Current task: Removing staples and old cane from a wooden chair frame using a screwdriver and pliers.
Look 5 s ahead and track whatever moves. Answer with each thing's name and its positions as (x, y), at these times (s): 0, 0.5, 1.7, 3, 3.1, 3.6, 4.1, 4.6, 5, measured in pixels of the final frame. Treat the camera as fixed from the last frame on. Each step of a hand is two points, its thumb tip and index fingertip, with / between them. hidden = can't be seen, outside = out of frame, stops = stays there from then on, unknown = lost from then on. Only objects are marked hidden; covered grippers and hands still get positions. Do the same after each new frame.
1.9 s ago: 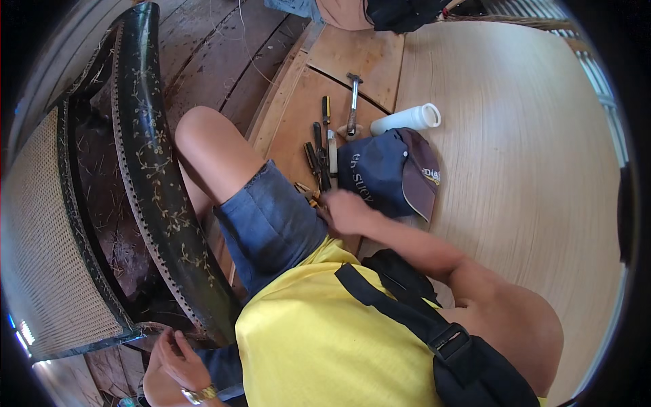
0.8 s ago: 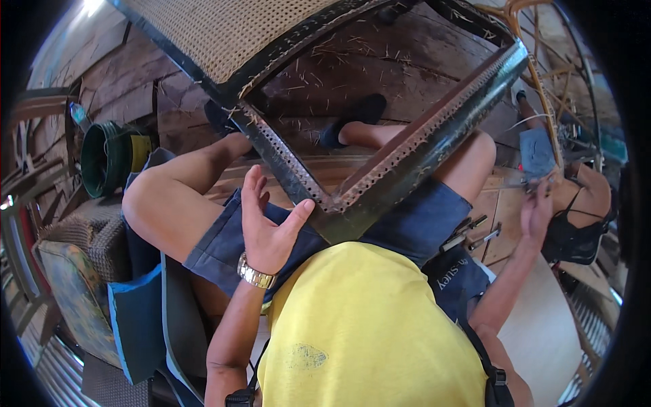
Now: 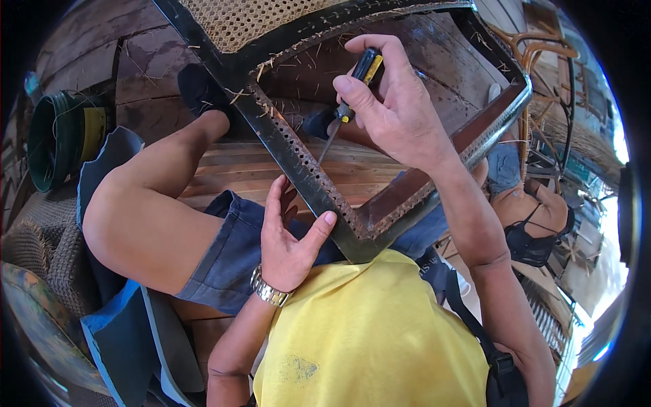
black and yellow screwdriver: (351, 100) (357, 105) (363, 107) (399, 66) (406, 66) (435, 88) (427, 87) (423, 91) (421, 93)
left hand: (332, 218)/(289, 175) (335, 219)/(288, 175) (312, 211)/(284, 167) (229, 86)/(233, 87) (187, 67)/(195, 69) (248, 116)/(266, 100) (223, 73)/(225, 58) (204, 77)/(190, 77) (242, 111)/(260, 95)
right hand: (341, 86)/(353, 56) (348, 83)/(354, 66) (350, 85)/(351, 73) (408, 53)/(414, 41) (418, 56)/(423, 44) (442, 77)/(444, 64) (435, 76)/(438, 63) (428, 79)/(431, 66) (422, 83)/(426, 68)

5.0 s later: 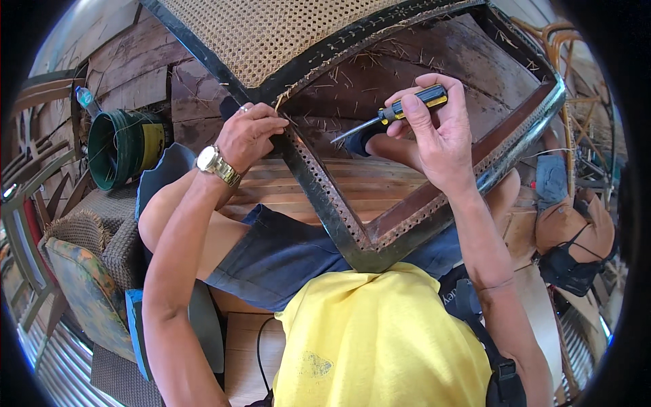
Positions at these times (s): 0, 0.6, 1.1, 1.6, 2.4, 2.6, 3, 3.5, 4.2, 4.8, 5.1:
black and yellow screwdriver: (397, 111) (400, 107) (362, 97) (569, 202) (455, 256) (464, 262) (464, 262) hidden hidden hidden hidden
pliers with orange and black handles: hidden hidden hidden hidden (428, 265) (428, 265) (457, 265) (495, 265) (369, 140) (336, 130) (373, 113)
left hand: (273, 135)/(286, 122) (262, 93)/(258, 86) (201, 99)/(197, 95) (284, 118)/(273, 123) (240, 98)/(220, 100) (243, 91)/(222, 95) (205, 108)/(203, 101) (264, 137)/(267, 112) (276, 112)/(270, 112) (260, 118)/(250, 116) (254, 113)/(248, 115)
right hand: (409, 99)/(417, 82) (415, 95)/(423, 81) (375, 87)/(388, 69) (583, 195)/(582, 180) (442, 248)/(452, 241) (445, 261)/(452, 258) (421, 265)/(431, 256) (491, 268)/(495, 262) (370, 154)/(357, 134) (340, 142)/(332, 132) (381, 129)/(368, 107)

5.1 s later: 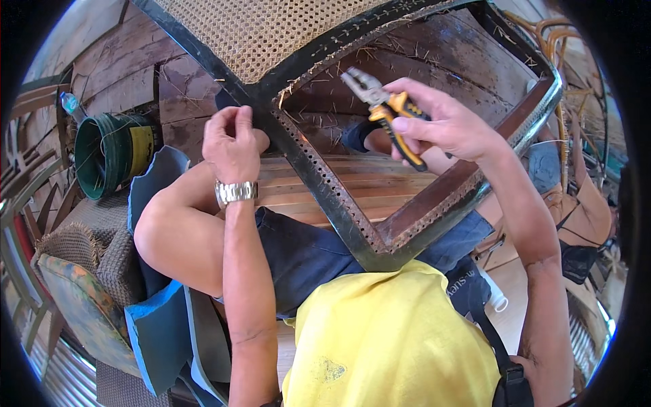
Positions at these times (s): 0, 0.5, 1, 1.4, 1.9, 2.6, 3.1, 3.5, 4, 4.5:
pliers with orange and black handles: (387, 110) (477, 129) (486, 133) (418, 143) (370, 157) (365, 143) (400, 124) (389, 166) (537, 150) (436, 269)
left hand: (251, 110)/(244, 112) (252, 119)/(273, 119) (309, 199)/(319, 169) (317, 193)/(316, 155) (319, 203)/(303, 167) (308, 202)/(291, 168) (347, 254)/(357, 227) (317, 207)/(306, 180) (330, 193)/(331, 168) (313, 186)/(314, 172)
right hand: (395, 127)/(378, 103) (482, 136)/(461, 101) (496, 142)/(470, 104) (424, 158)/(418, 141) (394, 156)/(392, 152) (368, 169)/(364, 154) (415, 139)/(416, 123) (413, 174)/(407, 157) (530, 174)/(525, 169) (432, 274)/(429, 279)

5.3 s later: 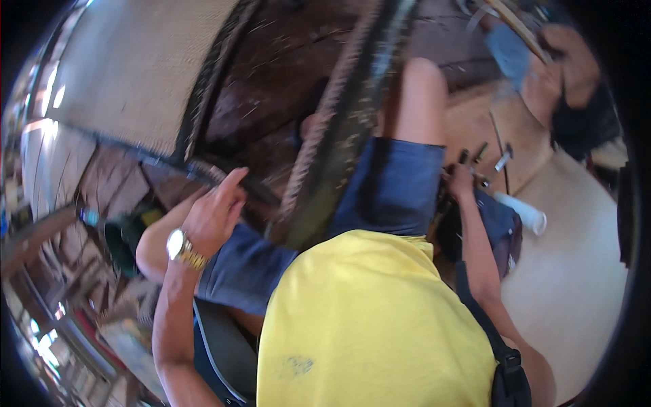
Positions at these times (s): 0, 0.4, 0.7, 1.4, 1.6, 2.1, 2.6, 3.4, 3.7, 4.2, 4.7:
black and yellow screwdriver: (451, 175) (513, 119) (320, 63) (218, 151) (213, 159) (235, 166) (226, 155) (218, 147) (211, 165) (209, 177) (255, 134)
left hand: (237, 203)/(241, 168) (245, 201)/(247, 187) (196, 191)/(178, 175) (242, 222)/(232, 213) (243, 221)/(234, 212) (247, 219)/(236, 209) (243, 219)/(236, 210) (241, 218)/(227, 204) (244, 222)/(229, 210) stops
right hand: (439, 168)/(448, 173) (520, 105)/(512, 103) (300, 43)/(297, 26) (198, 152)/(198, 127) (197, 164)/(191, 136) (222, 167)/(217, 140) (204, 159)/(215, 145) (197, 154)/(200, 123) (204, 184)/(191, 147) (206, 197)/(184, 165) (229, 131)/(245, 124)

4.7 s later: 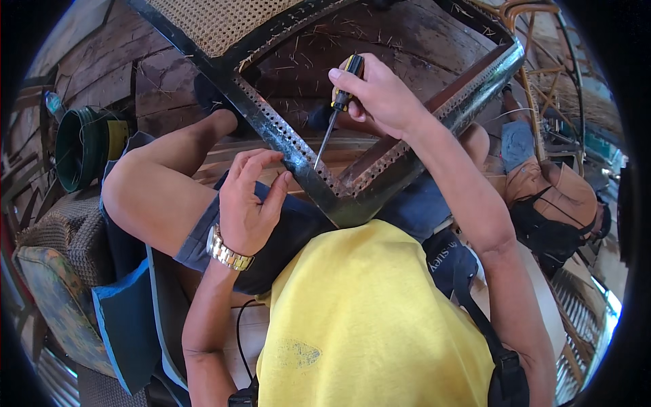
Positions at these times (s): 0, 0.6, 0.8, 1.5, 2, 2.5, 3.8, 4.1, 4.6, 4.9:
black and yellow screwdriver: (343, 96) (339, 97) (347, 114) (377, 191) (451, 141) (485, 157) (482, 178) (478, 179) (476, 179) (442, 157)
left hand: (285, 177)/(280, 157) (287, 181)/(282, 161) (286, 180)/(282, 161) (289, 179)/(295, 157) (294, 174)/(291, 148) (306, 164)/(338, 130) (327, 135)/(336, 104) (353, 170)/(353, 161) (375, 127)/(357, 131) (397, 132)/(377, 157)
right hand: (329, 75)/(338, 80) (319, 100)/(338, 63) (325, 121)/(350, 75) (374, 202)/(398, 187) (433, 154)/(442, 138) (486, 164)/(485, 153) (482, 185)/(479, 177) (476, 186)/(475, 177) (493, 168)/(482, 157) (452, 140)/(448, 137)

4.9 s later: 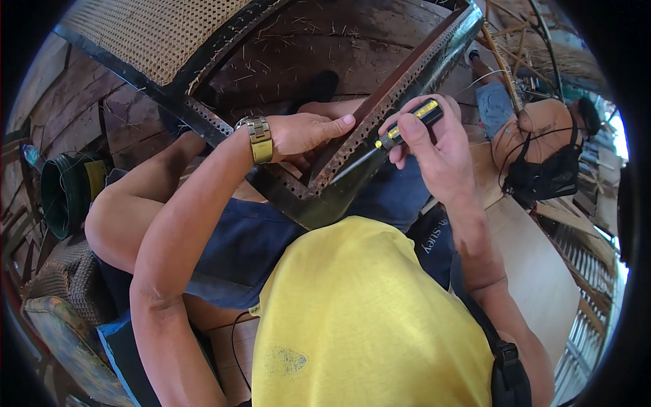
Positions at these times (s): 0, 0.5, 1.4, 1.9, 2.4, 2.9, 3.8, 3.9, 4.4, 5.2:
black and yellow screwdriver: (397, 134) (381, 141) (502, 127) (424, 161) (354, 178) (382, 219) (412, 207) (409, 211) (409, 211) hidden
left hand: (353, 118)/(343, 148) (314, 158)/(325, 153) (308, 139)/(316, 131) (320, 147)/(320, 153) (311, 170)/(336, 153) (306, 176)/(331, 156) (306, 126)/(300, 127) (311, 133)/(300, 123) (348, 91)/(337, 84) (422, 47)/(397, 43)
right hand: (407, 114)/(405, 112) (381, 143)/(392, 120) (485, 126)/(483, 109) (399, 160)/(402, 140) (318, 197)/(335, 164) (322, 229)/(342, 211) (401, 204)/(409, 204) (421, 193)/(427, 194) (430, 186)/(436, 188) (471, 82)/(474, 82)

